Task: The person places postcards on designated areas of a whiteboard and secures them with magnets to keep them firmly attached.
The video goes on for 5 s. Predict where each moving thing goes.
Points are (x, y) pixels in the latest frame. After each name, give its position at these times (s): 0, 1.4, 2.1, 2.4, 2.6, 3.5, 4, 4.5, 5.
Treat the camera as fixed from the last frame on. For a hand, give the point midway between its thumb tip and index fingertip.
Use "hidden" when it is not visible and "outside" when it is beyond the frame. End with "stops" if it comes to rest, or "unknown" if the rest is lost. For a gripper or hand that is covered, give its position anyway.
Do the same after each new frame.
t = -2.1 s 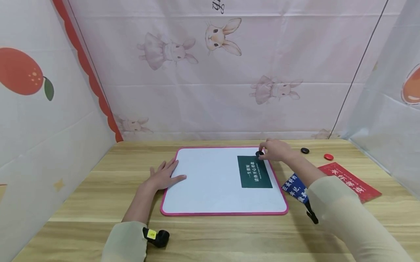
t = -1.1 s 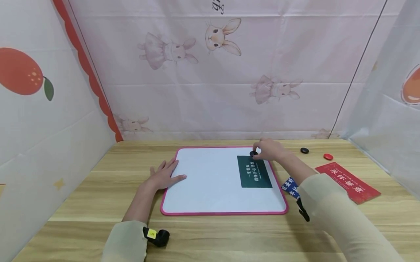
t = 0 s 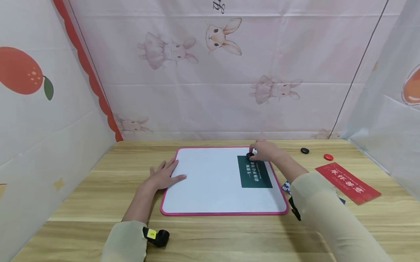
blue postcard with white text: (287, 187) (287, 187) (287, 187) (287, 187) (287, 187) (287, 187) (287, 187) (313, 199) (316, 199)
right hand: (247, 156) (246, 157) (257, 155) (266, 158) (272, 160) (291, 175) (307, 189) (308, 190) (310, 189)

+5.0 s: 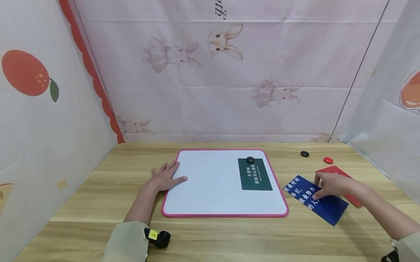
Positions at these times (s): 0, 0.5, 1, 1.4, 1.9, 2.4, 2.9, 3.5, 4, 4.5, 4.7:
blue postcard with white text: (315, 199) (317, 200) (319, 196) (316, 193) (313, 189) (309, 187) (303, 184) (295, 182) (288, 181) (278, 180) (275, 180)
right hand: (310, 191) (315, 187) (317, 183) (315, 181) (312, 179) (310, 178) (305, 175) (297, 171) (290, 171) (282, 170) (279, 169)

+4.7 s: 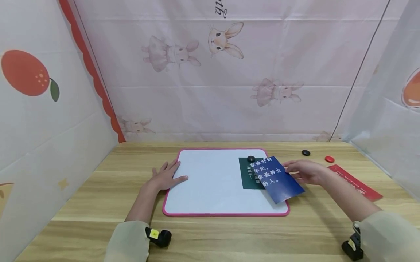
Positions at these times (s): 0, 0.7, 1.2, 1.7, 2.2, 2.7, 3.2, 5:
blue postcard with white text: (276, 179) (265, 175) (259, 173) (255, 172) (250, 169) (246, 168) (242, 167) (226, 166)
right hand: (280, 168) (269, 165) (265, 164) (263, 162) (258, 161) (255, 160) (252, 159) (236, 159)

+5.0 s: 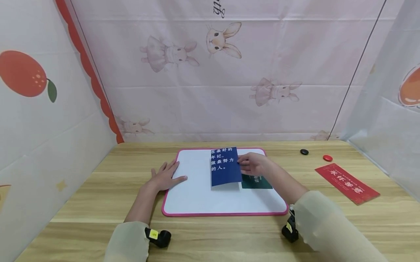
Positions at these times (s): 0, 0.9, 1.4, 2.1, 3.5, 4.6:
blue postcard with white text: (225, 166) (222, 169) (222, 171) stops
right hand: (235, 159) (232, 160) (231, 162) (232, 165) (230, 167) (235, 160)

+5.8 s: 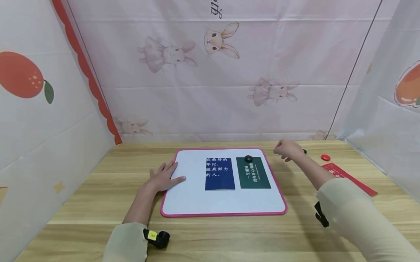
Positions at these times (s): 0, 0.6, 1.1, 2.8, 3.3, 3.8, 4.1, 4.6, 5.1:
red round magnet: (325, 157) (325, 157) hidden hidden hidden (321, 155) (320, 152) (316, 152) (314, 152)
right hand: (273, 152) (293, 155) unknown

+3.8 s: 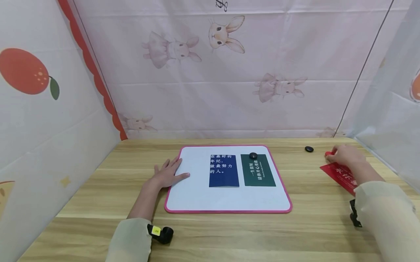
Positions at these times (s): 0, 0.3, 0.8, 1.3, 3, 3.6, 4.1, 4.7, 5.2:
red round magnet: (329, 154) (328, 150) (324, 150) (321, 150) (308, 152) (303, 151) (298, 151) (291, 151) (286, 152)
right hand: (327, 157) (325, 153) (321, 153) (318, 152) (305, 155) (300, 153) (295, 153) (288, 154) (283, 155)

